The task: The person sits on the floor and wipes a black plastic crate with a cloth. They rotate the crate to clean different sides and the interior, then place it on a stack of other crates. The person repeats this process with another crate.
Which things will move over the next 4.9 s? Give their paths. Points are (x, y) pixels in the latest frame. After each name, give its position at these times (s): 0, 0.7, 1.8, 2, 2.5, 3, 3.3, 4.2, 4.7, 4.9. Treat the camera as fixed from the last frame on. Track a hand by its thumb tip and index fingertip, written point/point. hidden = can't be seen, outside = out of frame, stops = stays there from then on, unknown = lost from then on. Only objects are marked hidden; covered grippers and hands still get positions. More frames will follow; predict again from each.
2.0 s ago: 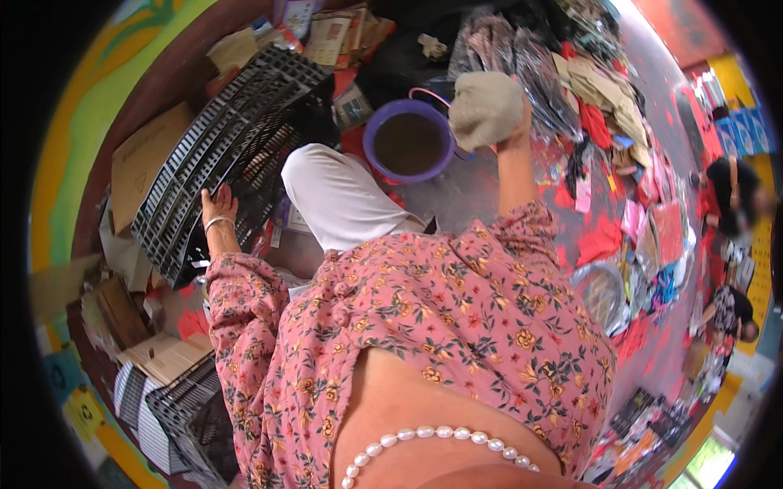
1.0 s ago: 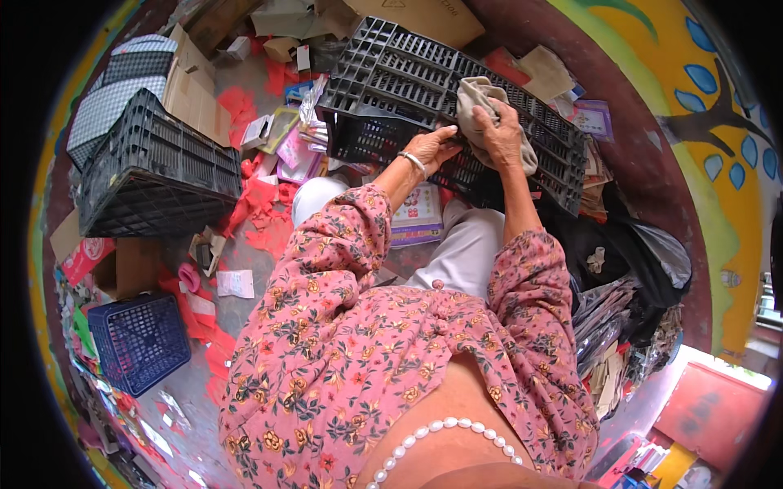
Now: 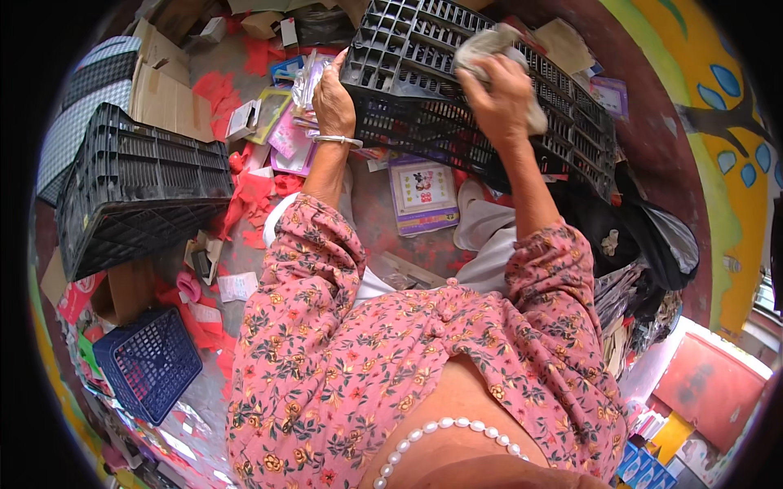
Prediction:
black plastic crate: (471, 100) (489, 95) (493, 104) (501, 106) (488, 106) (483, 94) (480, 94) (493, 105) (503, 101) (502, 104)
beige cleaning cloth: (495, 64) (566, 108) (598, 143) (500, 74) (463, 68) (601, 21) (514, 35) (454, 42) (460, 44) (465, 45)
left hand: (327, 66)/(346, 50) (337, 71)/(353, 55) (328, 71)/(346, 56) (331, 67)/(351, 53) (344, 66)/(358, 50) (339, 68)/(353, 53) (340, 67)/(357, 52) (346, 63)/(366, 53) (343, 67)/(364, 57) (342, 71)/(364, 60)
right hand: (464, 71)/(476, 63) (583, 95)/(586, 92) (604, 137)/(607, 134) (479, 85)/(483, 80) (493, 35)/(488, 32) unknown

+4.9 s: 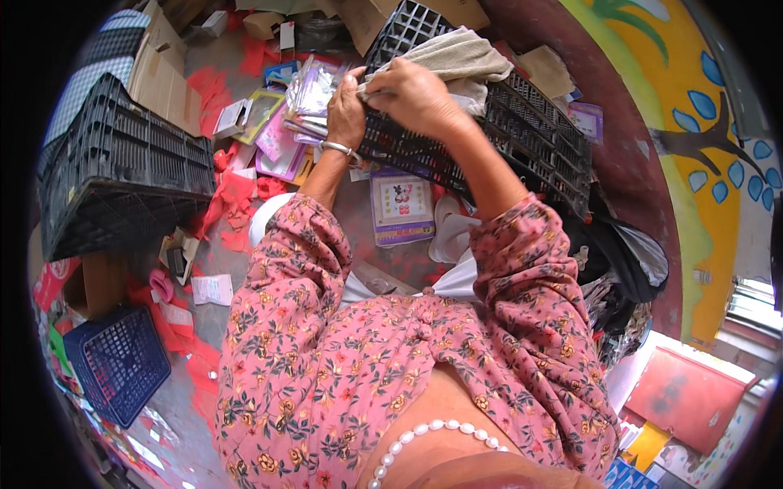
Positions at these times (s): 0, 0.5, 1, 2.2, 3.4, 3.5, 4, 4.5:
black plastic crate: (483, 120) (468, 118) (473, 111) (475, 109) (474, 111) (475, 112) (470, 112) (477, 108)
beige cleaning cloth: (459, 66) (459, 53) (459, 63) (464, 62) (471, 62) (476, 59) (476, 55) (473, 46)
left hand: (345, 78)/(364, 71) (350, 75)/(364, 64) (352, 79)/(363, 68) (348, 83)/(360, 72) (361, 80)/(363, 70) (363, 81)/(365, 71) (370, 84)/(368, 67) (370, 88)/(369, 73)
right hand: (376, 101)/(374, 92) (438, 75)/(432, 66) (382, 102)/(377, 93) (404, 70)/(403, 73) (410, 35)/(419, 31) (412, 40)/(422, 37) (410, 12)/(416, 9) (464, 0)/outside

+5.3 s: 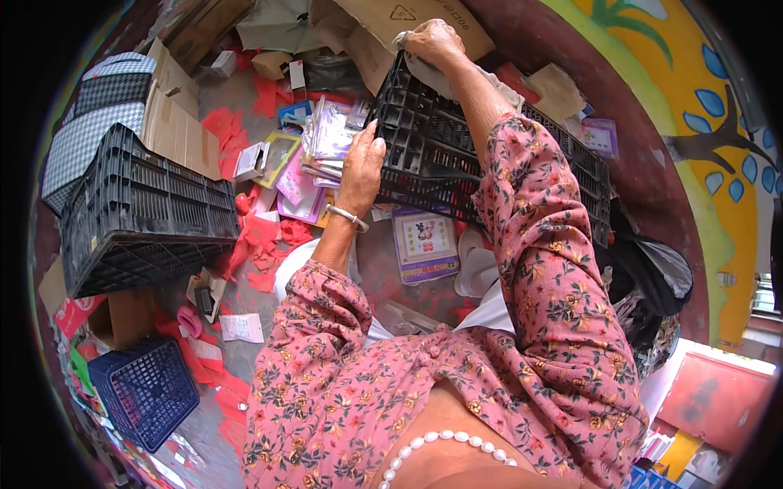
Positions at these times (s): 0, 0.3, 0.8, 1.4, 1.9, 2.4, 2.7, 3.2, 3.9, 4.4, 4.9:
black plastic crate: (477, 147) (481, 148) (481, 150) (487, 154) (489, 159) (497, 162) (509, 161) (497, 154) (492, 153) (495, 169) (494, 158)
beige cleaning cloth: (440, 76) (462, 67) (441, 80) (454, 66) (437, 90) (416, 113) (423, 117) (468, 136) (469, 116) (458, 121) (472, 119)
left hand: (378, 140)/(374, 122) (379, 137)/(377, 120) (376, 138)/(374, 120) (380, 136)/(377, 119) (370, 133)/(372, 117) (357, 140)/(362, 126) (355, 128)/(369, 116) (363, 137)/(365, 120) (368, 141)/(367, 123) stops
right hand: (409, 39)/(414, 35) (481, 30)/(476, 25) (423, 52)/(426, 43) (454, 32)/(452, 30) (466, 114)/(438, 99) (475, 83)/(480, 86) (466, 97)/(471, 93) (437, 182)/(437, 189) (425, 80)/(421, 71) (424, 82)/(416, 66) (501, 65)/(500, 56)

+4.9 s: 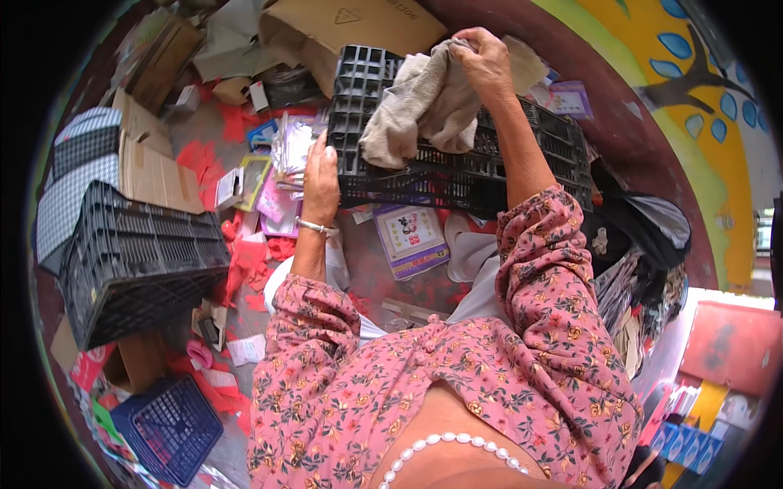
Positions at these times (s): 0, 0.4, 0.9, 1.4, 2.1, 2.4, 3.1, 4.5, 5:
beige cleaning cloth: (426, 104) (412, 111) (416, 100) (409, 105) (422, 97) (419, 112) (429, 96) (423, 110) (422, 113)
right hand: (443, 45)/(441, 36) (375, 54)/(379, 46) (392, 33)/(389, 30) (369, 52)/(381, 45) (415, 28)/(411, 23) (379, 56)/(384, 50) (453, 34)/(456, 34) (386, 79)/(378, 69) (375, 71)/(386, 64)

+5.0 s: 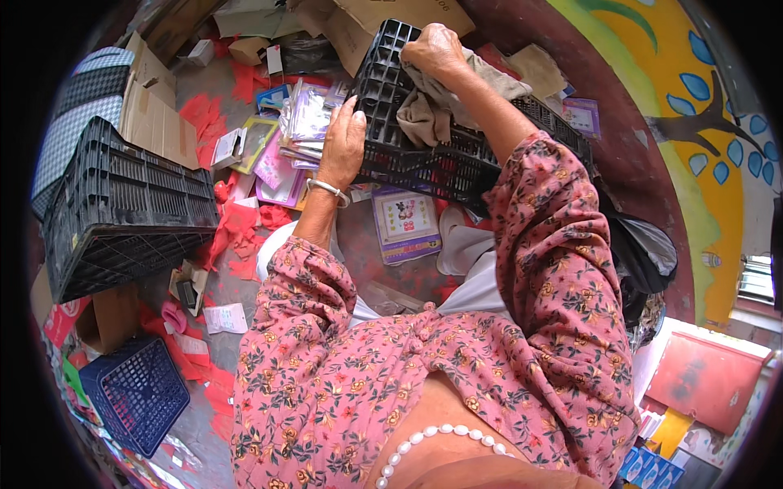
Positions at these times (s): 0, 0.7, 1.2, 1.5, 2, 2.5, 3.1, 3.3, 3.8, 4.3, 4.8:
black plastic crate: (467, 125) (464, 124) (451, 125) (461, 125) (460, 126) (458, 125) (467, 126) (468, 125) (471, 122) (468, 124) (467, 130)
beige cleaning cloth: (447, 100) (439, 107) (435, 97) (450, 91) (445, 89) (445, 94) (448, 93) (461, 83) (441, 86) (442, 72) (437, 88)
right hand: (410, 50)/(420, 46) (409, 63)/(422, 62) (436, 57)/(440, 65) (438, 38)/(445, 34) (412, 43)/(424, 39) (418, 53)/(421, 38) (450, 49)/(449, 47) (489, 47)/(484, 42) (418, 30)/(422, 29) (432, 18)/(432, 16) (405, 33)/(410, 33)

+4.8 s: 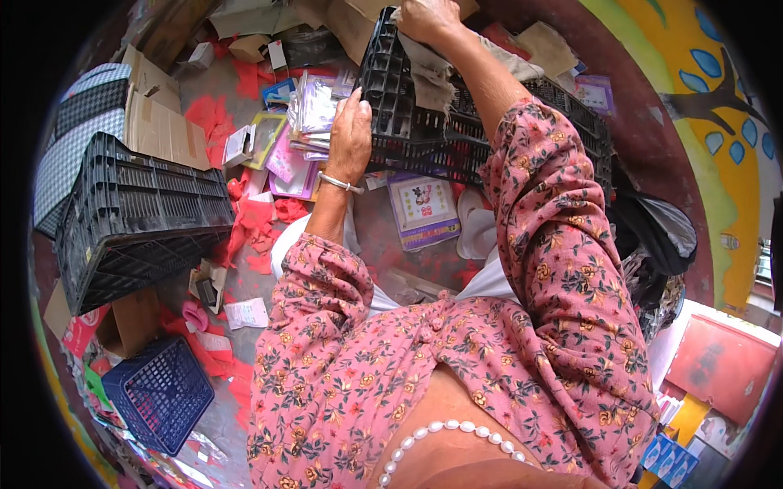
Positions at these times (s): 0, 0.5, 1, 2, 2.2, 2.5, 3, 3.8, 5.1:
beige cleaning cloth: (443, 71) (471, 60) (478, 77) (480, 71) (473, 68) (476, 65) (485, 75) (482, 87) (480, 83)
left hand: (363, 103)/(361, 89) (345, 97)/(359, 84) (350, 101)/(358, 89) (354, 98)/(364, 86) (349, 99)/(360, 88) (349, 98)/(359, 85) (354, 101)/(363, 90) (342, 101)/(358, 90) (339, 106)/(356, 101)
right hand: (404, 17)/(409, 18) (447, 100)/(440, 95) (390, 88)/(393, 81) (380, 57)/(391, 52) (409, 108)/(412, 99) (451, 96)/(454, 91) (409, 111)/(406, 107) (422, 125)/(416, 121) (366, 137)/(366, 131)

